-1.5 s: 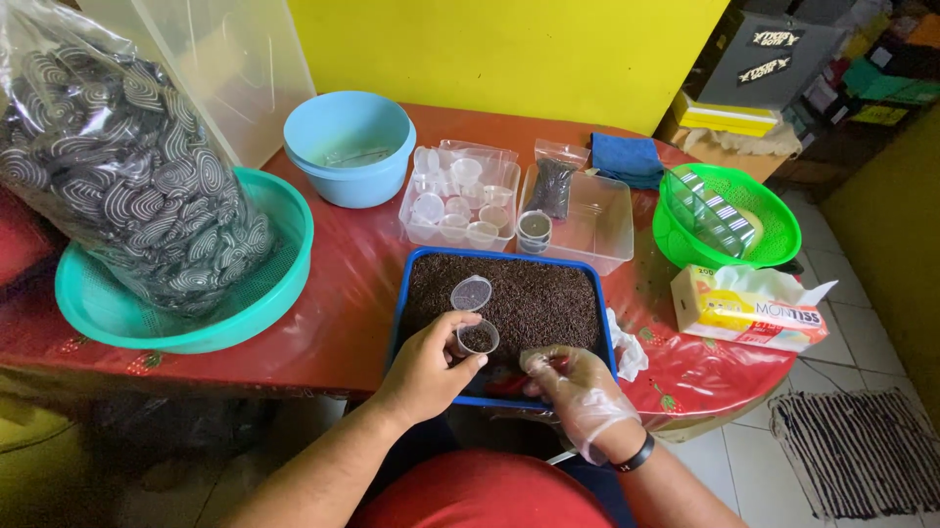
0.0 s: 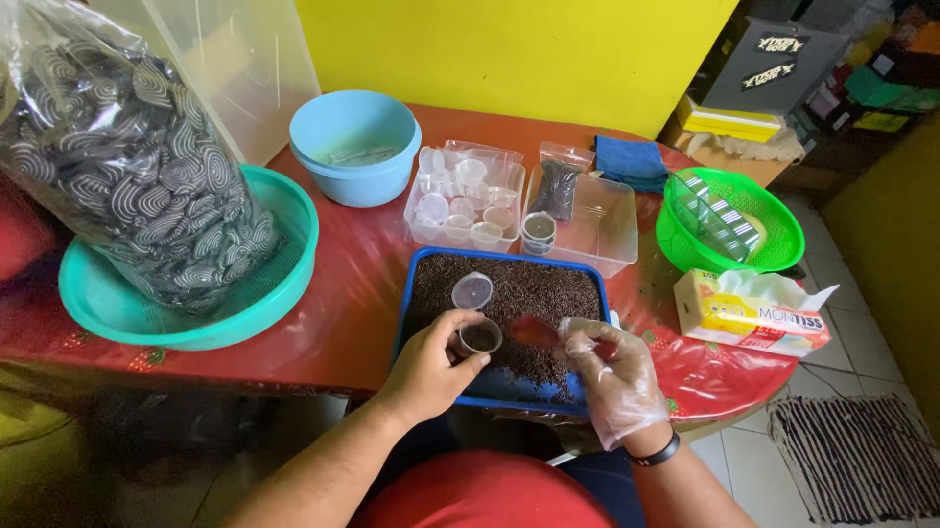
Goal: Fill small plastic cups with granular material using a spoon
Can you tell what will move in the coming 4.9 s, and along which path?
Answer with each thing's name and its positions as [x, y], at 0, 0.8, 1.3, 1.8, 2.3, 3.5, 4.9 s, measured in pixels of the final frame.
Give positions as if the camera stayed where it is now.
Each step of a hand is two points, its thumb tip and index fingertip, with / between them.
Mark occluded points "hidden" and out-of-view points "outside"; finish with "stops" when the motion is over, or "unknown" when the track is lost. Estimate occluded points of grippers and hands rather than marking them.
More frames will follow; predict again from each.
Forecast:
red plastic spoon: [548, 336] [506, 368] [530, 352] [542, 332] [604, 383] [588, 368] [578, 355]
right hand: [571, 342]/[563, 338] [521, 367]/[511, 358] [550, 351]/[544, 356] [560, 344]/[553, 340] [627, 383]/[616, 376] [598, 356]/[592, 357] [610, 348]/[604, 355]

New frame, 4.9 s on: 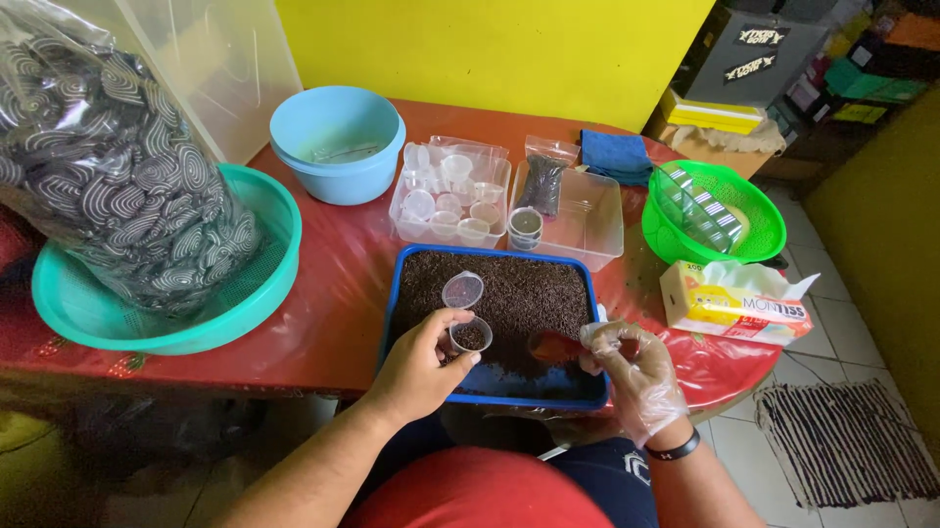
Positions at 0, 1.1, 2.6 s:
red plastic spoon: [566, 349] [567, 386] [509, 333]
right hand: [596, 341]/[591, 349] [579, 363]/[575, 368] [537, 353]/[532, 352]

